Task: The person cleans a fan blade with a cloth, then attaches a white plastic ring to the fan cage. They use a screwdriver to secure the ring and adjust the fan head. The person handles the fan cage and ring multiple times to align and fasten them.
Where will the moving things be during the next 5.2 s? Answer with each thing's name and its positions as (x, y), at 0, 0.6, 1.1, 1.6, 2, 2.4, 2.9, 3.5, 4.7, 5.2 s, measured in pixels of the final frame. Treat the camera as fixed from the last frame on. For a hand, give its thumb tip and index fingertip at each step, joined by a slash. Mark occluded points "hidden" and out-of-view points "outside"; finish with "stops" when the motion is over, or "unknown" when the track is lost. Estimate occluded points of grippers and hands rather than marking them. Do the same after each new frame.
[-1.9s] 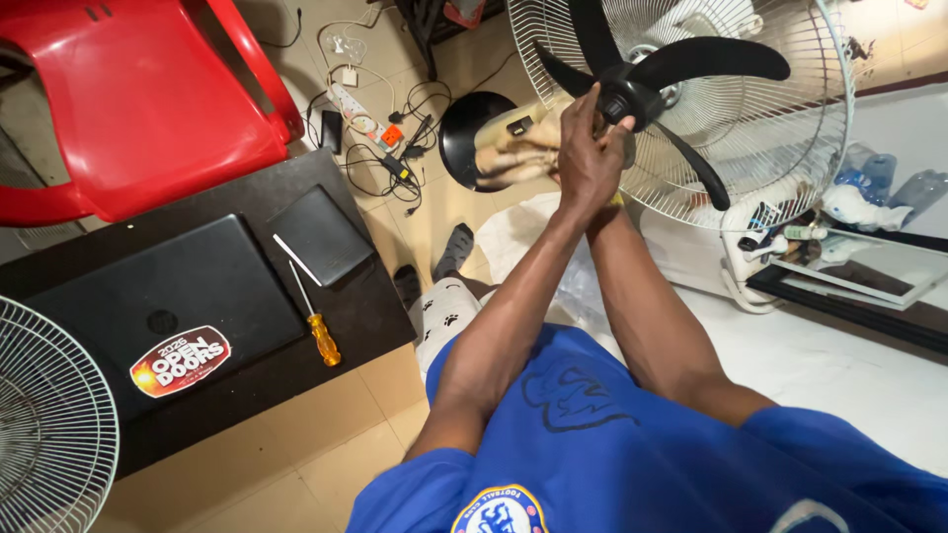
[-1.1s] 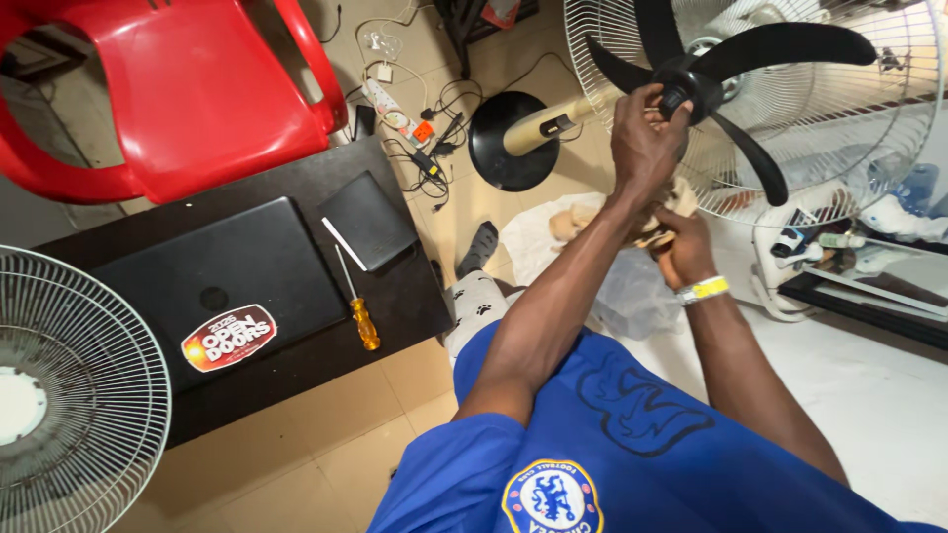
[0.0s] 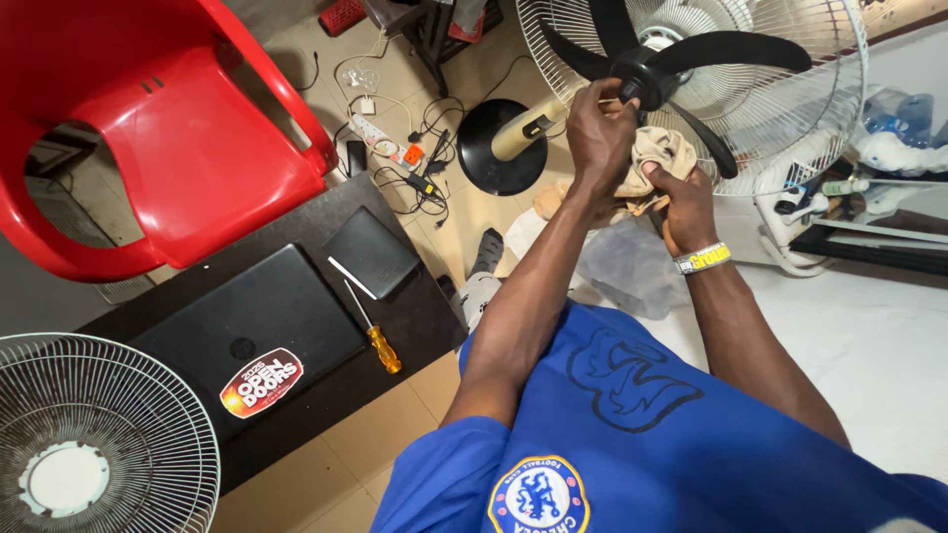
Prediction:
beige cloth: (653, 166) (575, 101) (580, 53) (551, 77) (538, 90) (548, 98) (484, 44) (461, 142) (404, 295) (332, 250)
black fan blade: (641, 80) (642, 79) (636, 71) (624, 79) (617, 85) (613, 95) (611, 91) (620, 71) stops
left hand: (636, 102)/(619, 86) (560, 85)/(555, 88) (631, 34)/(587, 20) (571, 59)/(560, 44) (549, 46)/(550, 43) (547, 55)/(550, 51) (498, 3)/(499, 2) (433, 136)/(451, 125) (340, 390)/(359, 374) (229, 435)/(244, 415)
right hand: (648, 166)/(648, 144) (667, 122)/(680, 107) (636, 93)/(667, 66) (637, 86)/(663, 65) (633, 85)/(658, 65) (632, 82)/(657, 62) (633, 94)/(657, 76) (609, 149)/(629, 128) (379, 379)/(359, 358) (256, 357)/(242, 334)

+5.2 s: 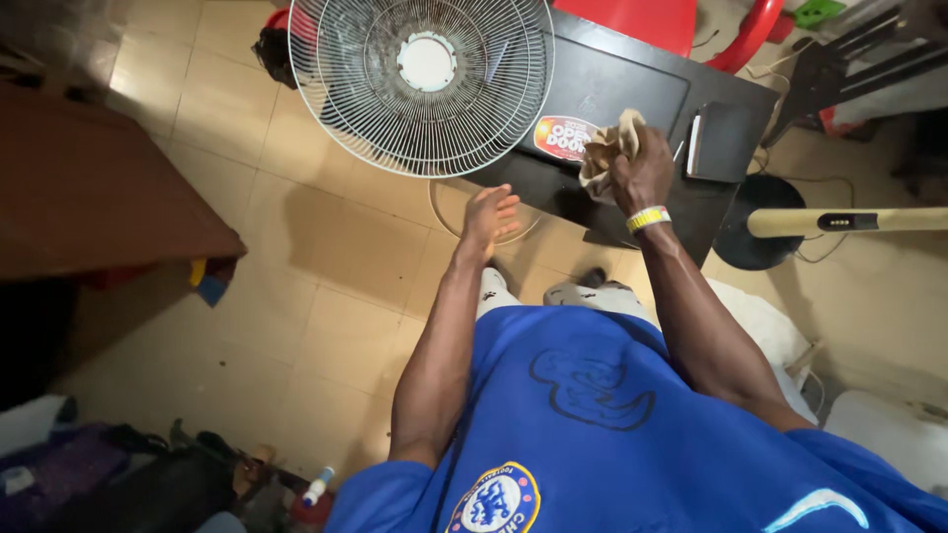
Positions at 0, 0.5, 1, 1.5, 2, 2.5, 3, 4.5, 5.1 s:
beige cloth: (610, 155) (591, 142) (550, 179) stops
white plastic ring: (486, 204) (486, 204) (486, 204) (486, 204) (486, 204) (486, 204) (486, 204) (486, 204) (535, 270)
left hand: (503, 189)/(505, 190) (445, 175)/(455, 179) (450, 191)/(455, 190) (469, 233)/(483, 236) (615, 273)/(622, 279) (751, 371)/(754, 371) (692, 412)/(690, 413) (517, 317)/(513, 305) (511, 330)/(507, 320)
right hand: (621, 153)/(630, 130) (584, 136)/(608, 99) (561, 182)/(572, 165) (525, 230)/(533, 225) (690, 328)/(689, 329) (827, 403)/(815, 400) (779, 406)/(770, 403) (529, 312)/(532, 296) (544, 317)/(540, 301)

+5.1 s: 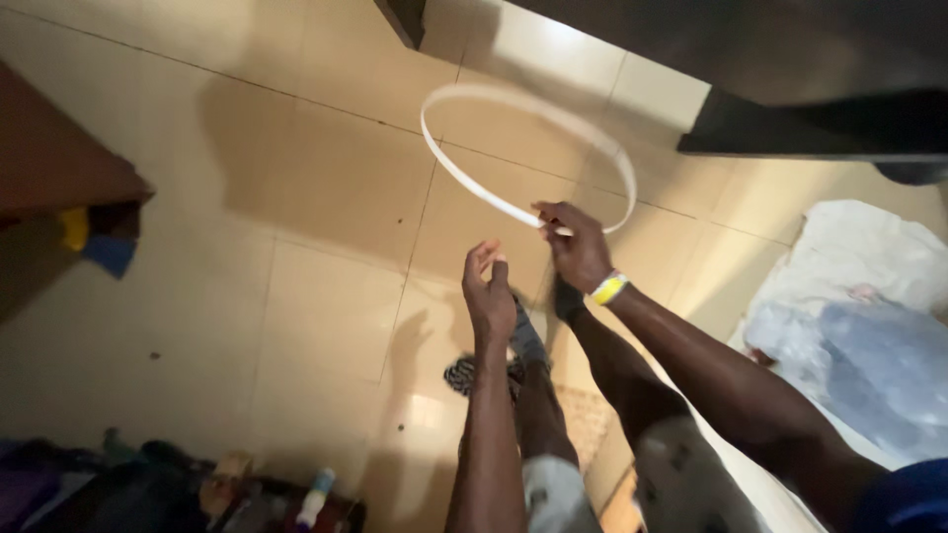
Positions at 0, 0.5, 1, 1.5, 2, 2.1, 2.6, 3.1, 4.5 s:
beige cloth: (549, 11) (549, 11) (549, 11) outside (673, 54) (672, 54) (713, 11) (685, 168) (873, 5)
white plastic ring: (529, 160) (449, 215) (575, 128) (566, 136) (571, 112) (576, 114) (601, 122) (606, 149) (692, 61)
left hand: (498, 255)/(492, 240) (683, 222)/(676, 189) (814, 80)/(800, 99) (910, 6)/(865, 19) (866, 64)/(860, 12) (866, 98)/(852, 62) (841, 271)/(863, 197) (805, 72)/(788, 95) (879, 324)/(843, 307)
right hand: (545, 232)/(538, 209) (688, 192)/(658, 183) outside outside (927, 26)/outside (895, 30)/outside outside (867, 193)/(831, 160) outside

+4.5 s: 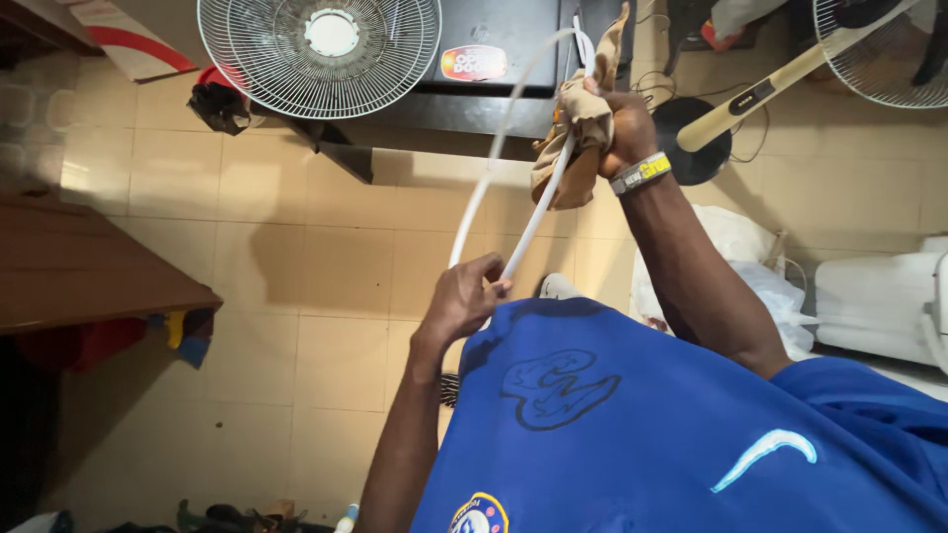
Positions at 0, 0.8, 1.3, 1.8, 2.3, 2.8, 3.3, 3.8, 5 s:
beige cloth: (578, 130) (586, 129) (546, 211) (537, 233) (550, 204) (563, 173) (582, 144) (569, 232) (567, 155)
white plastic ring: (521, 170) (521, 151) (495, 159) (487, 163) (490, 130) (517, 140) (515, 160) (519, 165) (524, 189)
left hand: (510, 284)/(499, 280) (473, 288)/(477, 284) (530, 138)/(530, 139) (504, 127)/(514, 137) (503, 174)/(495, 150) (537, 258)/(540, 260) (495, 305)/(493, 292) (534, 147)/(536, 150) (565, 216)/(555, 231)
right hand: (593, 77)/(578, 83) (604, 83)/(584, 87) (546, 188)/(537, 176) (535, 221)/(524, 207) (546, 178)/(539, 167) (563, 138)/(552, 127) (582, 98)/(569, 97) (574, 201)/(555, 193) (566, 108)/(549, 122)

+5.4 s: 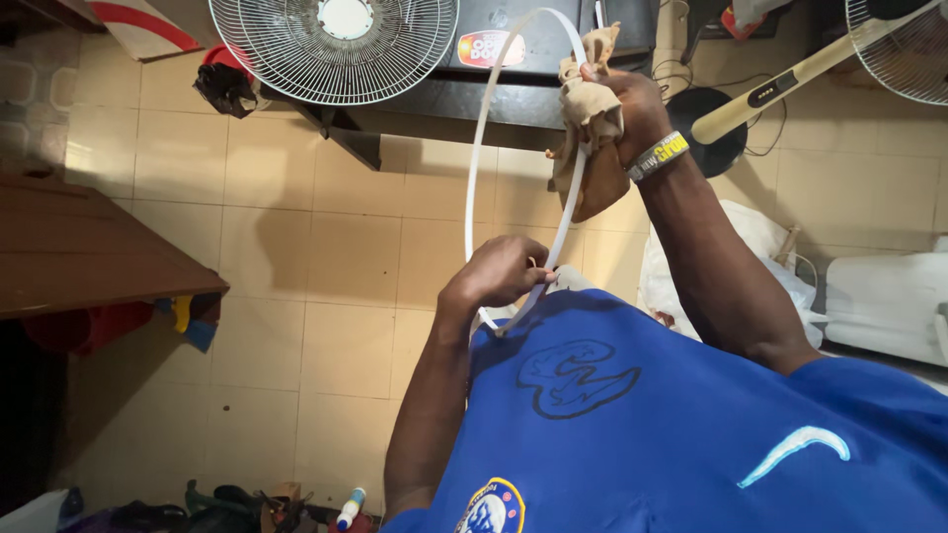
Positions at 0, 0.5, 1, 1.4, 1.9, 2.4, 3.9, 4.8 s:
beige cloth: (591, 118) (576, 130) (566, 151) (592, 113) (571, 137) (594, 102) (597, 169) (587, 191)
white plastic ring: (526, 170) (526, 170) (520, 162) (538, 149) (534, 144) (548, 139) (549, 132) (565, 112)
left hand: (556, 278)/(539, 275) (555, 241)/(545, 243) (559, 220)/(551, 223) (527, 304)/(518, 298) (555, 228)/(544, 239) (526, 263)/(528, 269) (575, 238)/(566, 231) (552, 132)/(559, 124)
right hand: (591, 66)/(576, 74) (582, 81)/(564, 96) (568, 103)/(555, 120) (598, 53)/(582, 73) (570, 92)/(559, 101) (607, 42)/(597, 53) (594, 137)/(586, 130) (595, 158)/(585, 151)

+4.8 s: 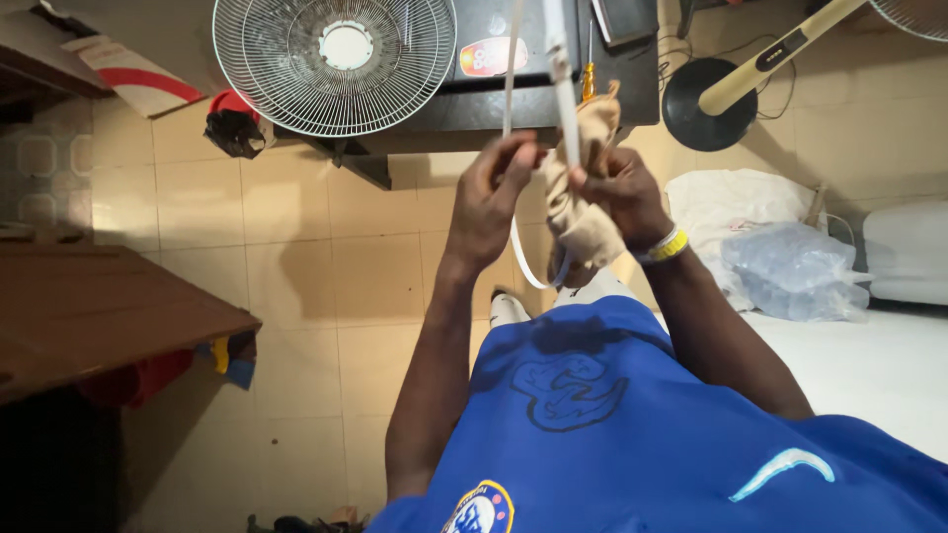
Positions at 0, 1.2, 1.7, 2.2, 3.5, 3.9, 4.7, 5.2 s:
beige cloth: (584, 200) (507, 39) (518, 42) stops
white plastic ring: (541, 133) (503, 103) (530, 92) (592, 172) outside outside outside outside
left hand: (525, 160)/(533, 149) (537, 57)/(540, 72) (566, 61)/(573, 76) (594, 145)/(601, 143) outside outside outside outside
right hand: (577, 175)/(568, 169) (498, 19)/outside (581, 29)/(563, 34) (651, 133)/(639, 121) outside outside outside outside

